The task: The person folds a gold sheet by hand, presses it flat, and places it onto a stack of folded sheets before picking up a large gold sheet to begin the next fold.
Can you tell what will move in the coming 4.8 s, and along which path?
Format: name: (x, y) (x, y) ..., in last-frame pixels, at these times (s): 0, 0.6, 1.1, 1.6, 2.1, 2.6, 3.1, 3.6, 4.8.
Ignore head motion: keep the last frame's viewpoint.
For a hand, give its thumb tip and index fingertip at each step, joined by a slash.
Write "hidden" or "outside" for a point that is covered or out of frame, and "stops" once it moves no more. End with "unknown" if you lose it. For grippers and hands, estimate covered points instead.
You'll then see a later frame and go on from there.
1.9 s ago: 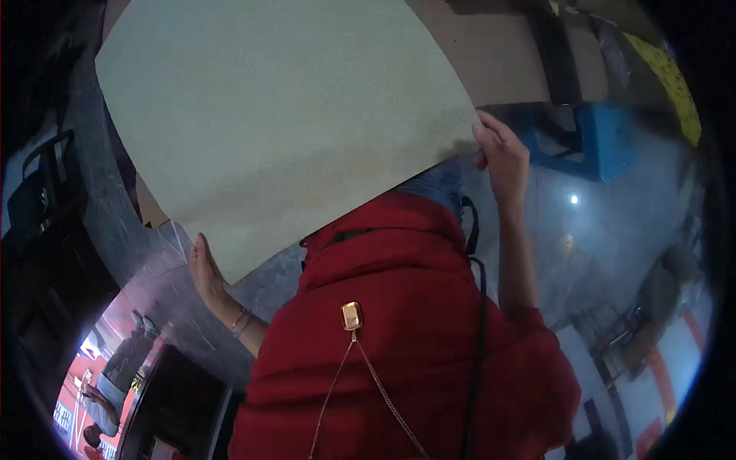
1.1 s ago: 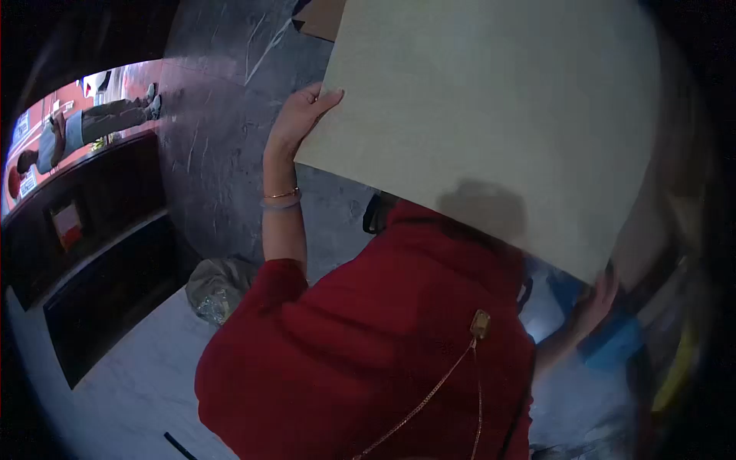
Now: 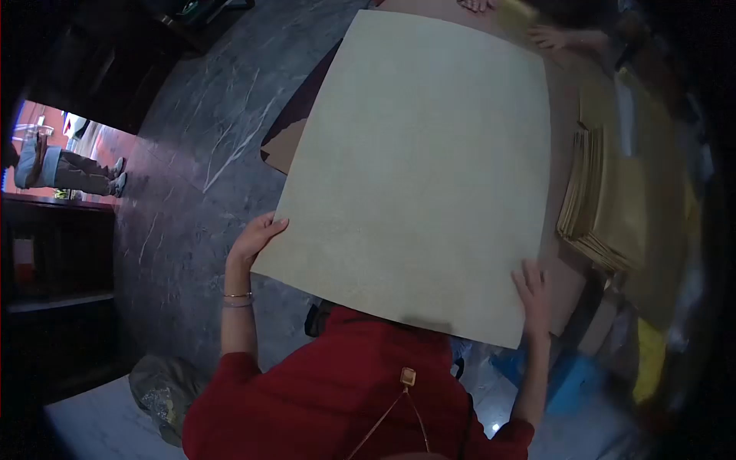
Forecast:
large gold paper sheet with a pale back: (420, 172) (438, 168) (420, 161) (421, 161) (424, 171) (413, 174) (409, 204) (439, 169) (454, 138)
left hand: (288, 218)/(296, 220) (288, 214)/(296, 216) (296, 221)/(304, 220) (297, 223)/(304, 221) (288, 215)/(296, 213) (274, 205)/(290, 200) (232, 226)/(249, 202) (297, 161)/(300, 161) (321, 134)/(320, 138)
right hand: (520, 291)/(513, 271) (521, 288)/(521, 267) (536, 237)/(538, 217) (525, 227)/(530, 205) (535, 296)/(545, 263) (516, 312)/(522, 280) (517, 327)/(511, 309) (566, 227)/(564, 227) (554, 155)/(567, 144)

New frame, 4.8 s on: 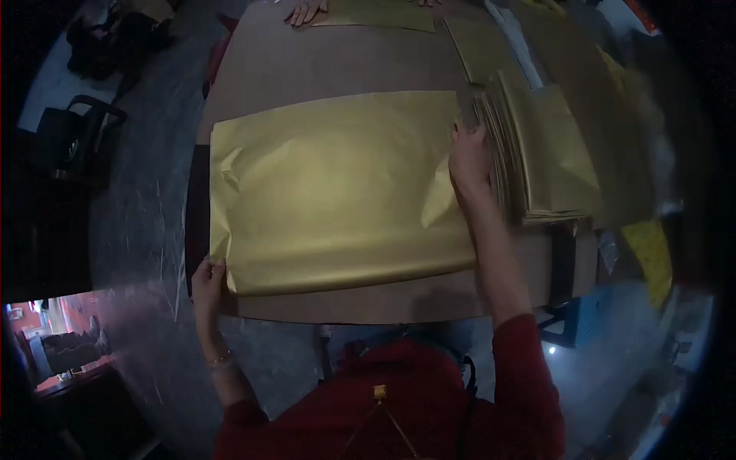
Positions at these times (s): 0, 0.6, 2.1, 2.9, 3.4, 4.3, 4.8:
large gold paper sheet with a pale back: (339, 193) (337, 187) (312, 196) (316, 195) (328, 195) (321, 194) (319, 200)
left hand: (223, 261)/(226, 260) (218, 264)/(217, 258) (232, 271)/(220, 274) (234, 276)/(222, 274) (230, 274)/(221, 272) (232, 274)/(221, 271) (239, 246)/(240, 226)
right hand: (457, 136)/(465, 115) (454, 137)/(462, 130) (454, 133)/(460, 120) stops

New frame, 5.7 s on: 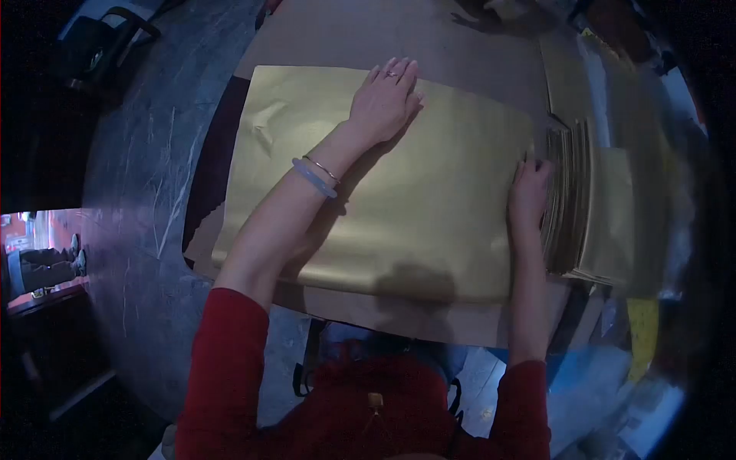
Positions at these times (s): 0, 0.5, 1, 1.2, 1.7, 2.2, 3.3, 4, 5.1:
large gold paper sheet with a pale back: (382, 184) (393, 192) (389, 198) (378, 193) (383, 194) (411, 212) (370, 191) (375, 186) (366, 193)
left hand: (420, 95)/(412, 65) (427, 102)/(422, 76) (428, 106)/(422, 78) (424, 108)/(417, 80) (423, 108)/(417, 77) (419, 105)/(414, 76) (416, 108)/(409, 80) (415, 106)/(410, 81) (392, 146)/(378, 112)
right hand: (522, 165)/(531, 154) (522, 163)/(533, 152) (490, 133)/(503, 111) (434, 119)/(444, 94) (457, 151)/(475, 130) (480, 240)/(496, 215) (487, 127)/(496, 110) (484, 129)/(495, 110) (471, 126)/(480, 107)

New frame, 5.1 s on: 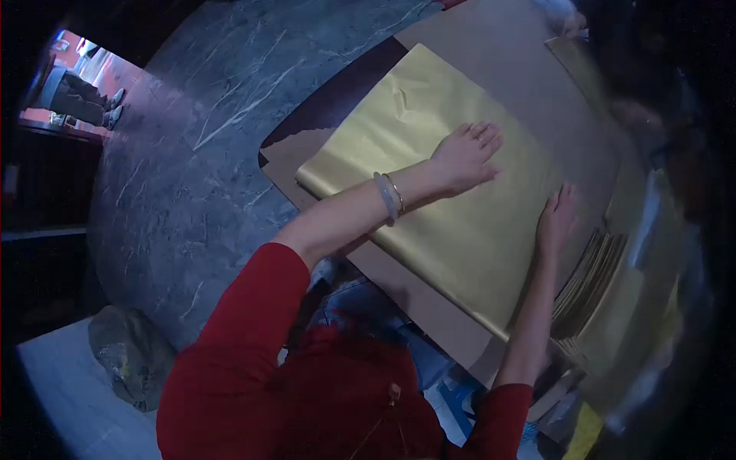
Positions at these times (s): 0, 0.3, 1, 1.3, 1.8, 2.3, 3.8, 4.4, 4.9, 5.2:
large gold paper sheet with a pale back: (449, 195) (442, 190) (448, 188) (445, 193) (448, 185) (465, 195) (490, 208) (495, 213) (487, 204) (481, 201)
left hand: (501, 170)/(503, 138) (494, 180)/(493, 148) (387, 118)/(370, 88) (467, 156)/(467, 124) (427, 123)/(415, 90) (434, 118)/(424, 82) (433, 103)/(422, 65) stops

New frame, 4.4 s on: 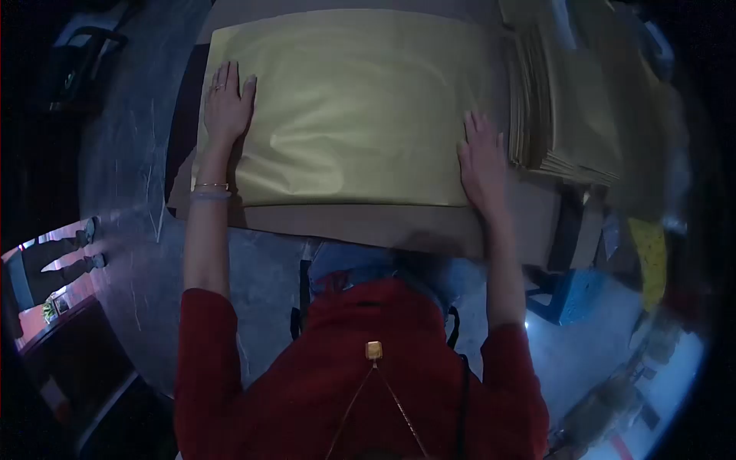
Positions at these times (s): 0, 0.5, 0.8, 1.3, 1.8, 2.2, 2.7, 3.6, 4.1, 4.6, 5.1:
large gold paper sheet with a pale back: (351, 109) (340, 108) (335, 110) (333, 106) (328, 112) (323, 127) (331, 114) (350, 115) (350, 110) (351, 111) (341, 118)
left hand: (252, 78)/(230, 62) (252, 78)/(228, 62) (252, 78)/(227, 62) (364, 117)/(345, 82) (334, 142)/(308, 114) (248, 155)/(220, 139) (222, 164)/(195, 151) (222, 160)/(195, 148) (222, 162)/(196, 149) (223, 162)/(196, 149) (224, 162)/(188, 151)
right hand: (463, 142)/(470, 114) (466, 139)/(470, 110) (468, 138)/(471, 110) (468, 139)/(471, 110) (468, 139)/(470, 109) (467, 139)/(469, 110) (468, 139)/(473, 111) (289, 180)/(282, 149) (471, 172)/(485, 143) (320, 216)/(316, 177) (474, 203)/(491, 173)

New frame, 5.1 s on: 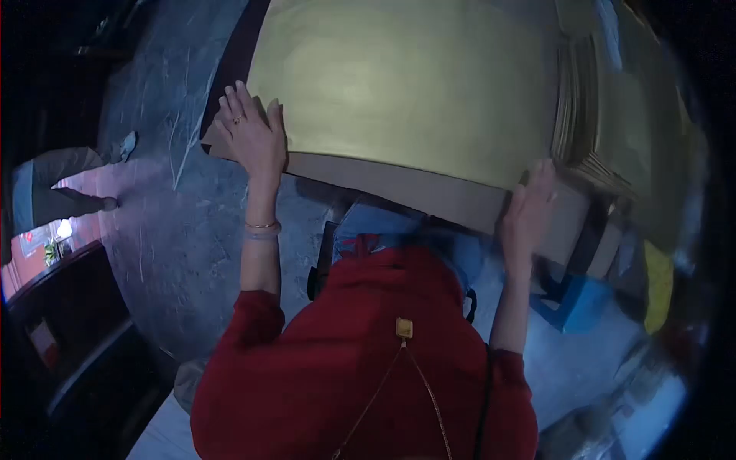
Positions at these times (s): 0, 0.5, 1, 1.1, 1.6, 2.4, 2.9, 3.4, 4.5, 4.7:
large gold paper sheet with a pale back: (408, 78) (393, 79) (394, 77) (395, 82) (403, 77) (393, 76) (402, 72) (367, 90) (399, 152) (397, 156)
left hand: (274, 102)/(238, 85) (392, 192)/(387, 146) (282, 147)/(252, 128) (305, 151)/(280, 124) (321, 153)/(289, 122) (265, 129)/(244, 130) (271, 127)/(252, 131) (225, 166)/(220, 165) (291, 189)/(250, 161) (300, 182)/(300, 148)
right hand: (516, 187)/(535, 162) (497, 193)/(512, 166) (468, 188)/(485, 157) (392, 190)/(400, 150) (481, 208)/(492, 180) (520, 202)/(539, 185) unknown

